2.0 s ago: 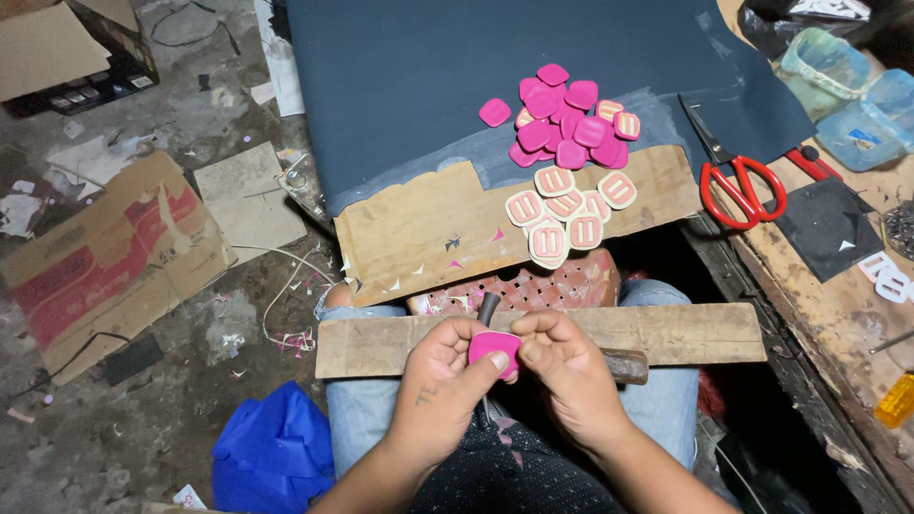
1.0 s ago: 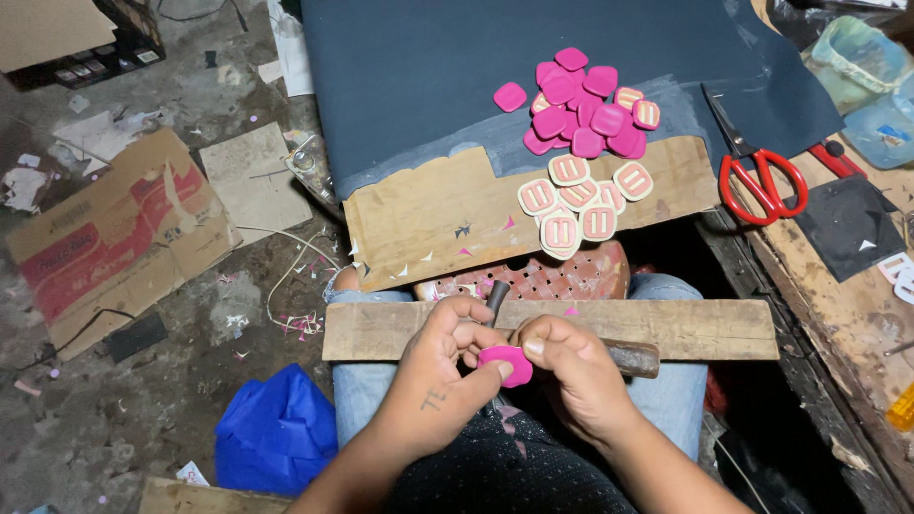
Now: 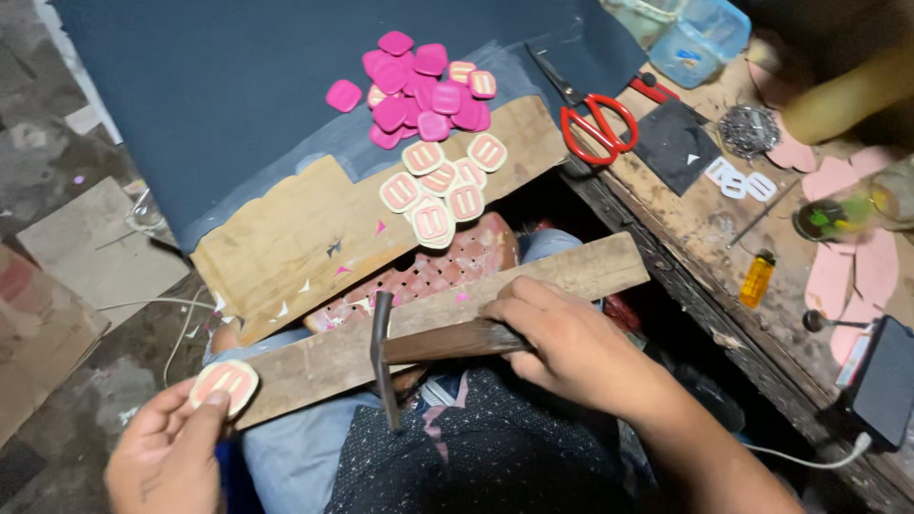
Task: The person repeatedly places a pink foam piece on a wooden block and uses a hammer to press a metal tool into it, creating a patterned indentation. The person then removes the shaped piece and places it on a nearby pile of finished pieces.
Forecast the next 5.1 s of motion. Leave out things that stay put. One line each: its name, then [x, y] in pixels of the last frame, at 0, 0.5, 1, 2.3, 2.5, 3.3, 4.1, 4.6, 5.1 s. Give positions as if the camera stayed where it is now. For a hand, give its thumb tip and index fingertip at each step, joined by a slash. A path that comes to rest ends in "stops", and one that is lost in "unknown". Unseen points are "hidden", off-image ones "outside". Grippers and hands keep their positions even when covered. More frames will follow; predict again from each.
pink foam piece with cream back: [224, 387] [237, 395] [262, 371] [270, 379] stops
wooden-handled hammer: [450, 343] [415, 355] [181, 285] [192, 296] [201, 318] [179, 305] [171, 314] [206, 306] [212, 297]
left hand: [216, 397]/[207, 382] [230, 399]/[228, 385] [257, 366]/[253, 355] [256, 373]/[256, 368] [257, 374]/[253, 369] [251, 379]/[252, 378] [258, 387]/[261, 377] [255, 383]/[256, 379] [253, 379]/[253, 375]
right hand: [513, 363]/[489, 318] [390, 357]/[376, 338] [254, 335]/[259, 287] [265, 356]/[270, 312] [277, 366]/[291, 327] [267, 351]/[266, 310] [263, 358]/[264, 317] [279, 363]/[282, 321] [278, 364]/[280, 319]

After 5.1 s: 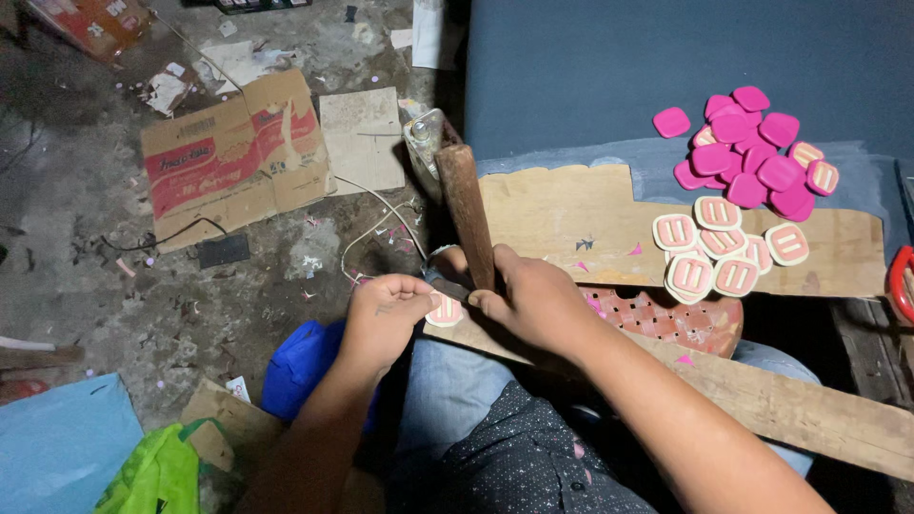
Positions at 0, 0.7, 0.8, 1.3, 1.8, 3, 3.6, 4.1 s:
wooden-handled hammer: [468, 223] [461, 239] [467, 227] [455, 229] [452, 242] [461, 236] [468, 240] [461, 228]

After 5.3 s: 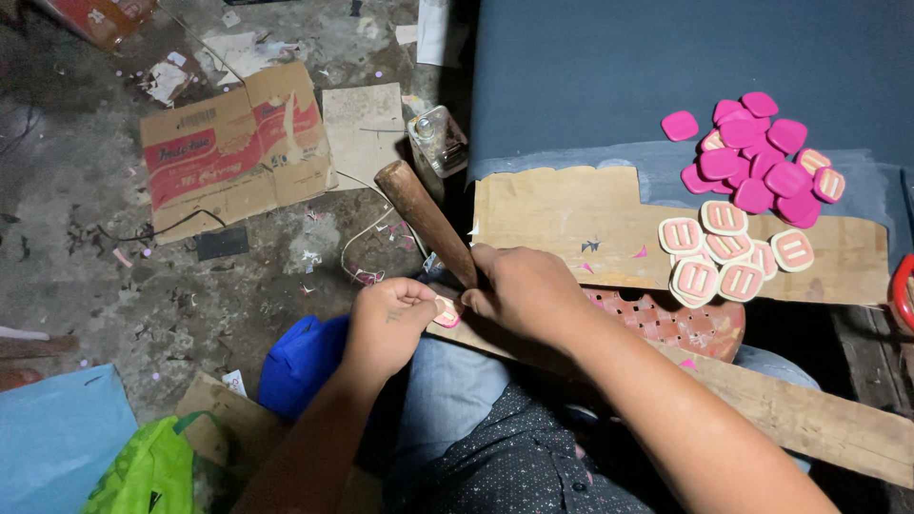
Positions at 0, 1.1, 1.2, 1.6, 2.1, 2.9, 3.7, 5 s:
wooden-handled hammer: [434, 231] [455, 239] [460, 251] [464, 237] [461, 229] [453, 233] [464, 258] [426, 277]
left hand: [438, 304]/[438, 302] [432, 309]/[432, 306] [435, 309]/[434, 305] [435, 305]/[436, 304] [434, 306]/[436, 303] [432, 307]/[437, 305] [450, 320]/[436, 315] [453, 317]/[434, 316]
right hand: [469, 299]/[486, 272] [473, 310]/[481, 279] [476, 314]/[489, 287] [477, 310]/[488, 283] [474, 303]/[483, 274] [473, 306]/[486, 280] [479, 320]/[494, 293] [484, 316]/[495, 291]

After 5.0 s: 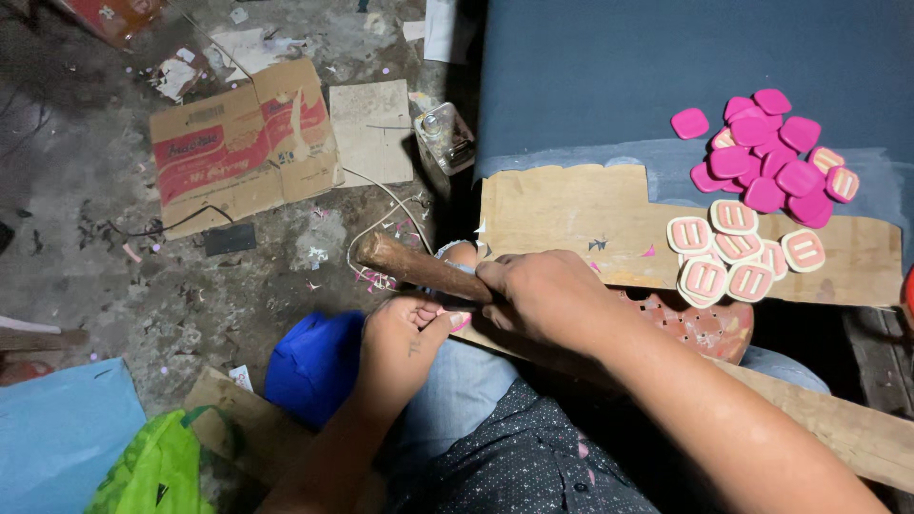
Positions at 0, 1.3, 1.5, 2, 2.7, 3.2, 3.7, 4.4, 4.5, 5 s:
pink foam piece with cream back: [457, 321] [570, 348] [574, 351] [571, 355] [571, 354] [576, 354] stops
wooden-handled hammer: [433, 274] [689, 399] [667, 387] [621, 349] [643, 346] [628, 356] [643, 344] [675, 355] [629, 349] [633, 345]
left hand: [459, 314]/[440, 314] [563, 380]/[568, 359] [566, 382]/[572, 366] [566, 381]/[570, 367] [587, 389]/[576, 364] [573, 378]/[579, 364] [567, 383]/[579, 368] [562, 374]/[575, 363] [563, 375]/[576, 362] [563, 376]/[562, 376]
right hand: [490, 313]/[501, 289] [667, 421]/[658, 387] [652, 414]/[659, 372] [612, 384]/[617, 362] [639, 387]/[640, 328] [642, 402]/[649, 375] [627, 387]/[633, 348] [657, 397]/[665, 376] [639, 394]/[649, 371] [624, 387]/[625, 341]

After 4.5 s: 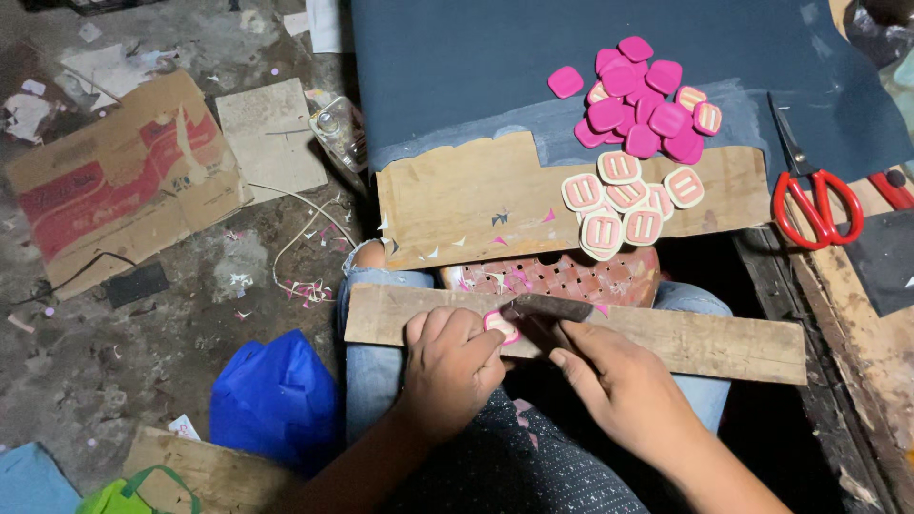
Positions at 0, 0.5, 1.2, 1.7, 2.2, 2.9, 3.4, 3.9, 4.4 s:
pink foam piece with cream back: [501, 327] [503, 324] [499, 329] [501, 329] [499, 334] [482, 322] [471, 314] [486, 323] [484, 314]
wooden-handled hammer: [551, 314] [546, 312] [557, 313] [542, 329] [584, 337] [515, 339] [587, 346] [594, 337] [555, 342]
left hand: [493, 354]/[502, 339] [495, 355]/[494, 355] [497, 353]/[497, 344] [498, 362]/[492, 362] [493, 361]/[497, 342] [492, 374]/[489, 360] [471, 323]/[466, 297] [490, 323]/[490, 318] [472, 317]/[472, 303]
right hand: [566, 356]/[573, 331] [545, 354]/[539, 310] [567, 358]/[574, 337] [540, 365]/[535, 331] [585, 372]/[584, 335] [527, 376]/[531, 357] [592, 350]/[570, 322] [599, 340]/[576, 312] [575, 374]/[570, 325]

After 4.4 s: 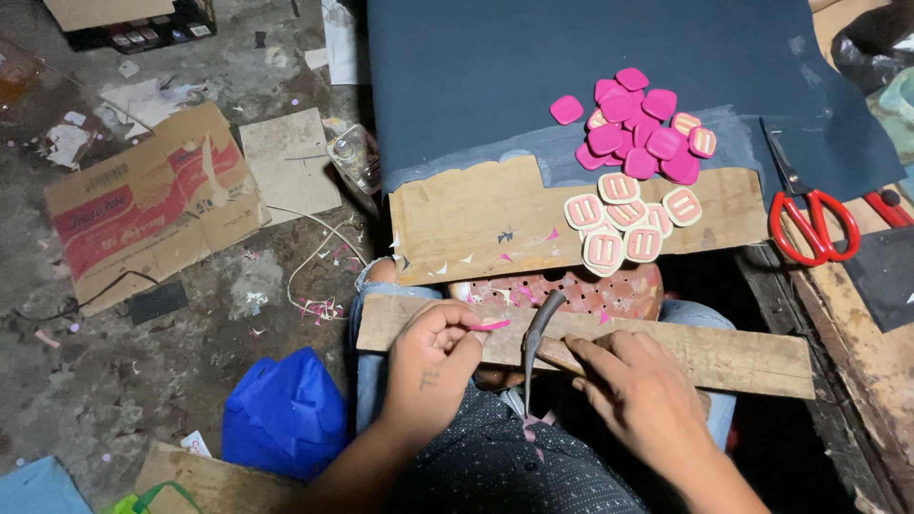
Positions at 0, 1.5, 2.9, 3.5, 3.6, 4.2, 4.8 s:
pink foam piece with cream back: [490, 326] [646, 177] stops
wooden-handled hammer: [560, 354] [603, 365] stops
pink foam piece with cream back: [603, 250] [603, 250] [592, 234] [494, 323] [505, 337] [507, 334] [521, 364]
left hand: [479, 331]/[479, 318] [489, 318]/[489, 296] [492, 315]/[488, 297] [476, 317]/[494, 314] [490, 328]/[508, 322] [505, 341]/[506, 331] [521, 369]/[527, 362]
right hand: [581, 388]/[575, 340] [625, 242]/[673, 226] [573, 233]/[584, 234] [518, 491]/[501, 457] [517, 498]/[500, 464] [533, 346]/[529, 331] [543, 356]/[538, 357]

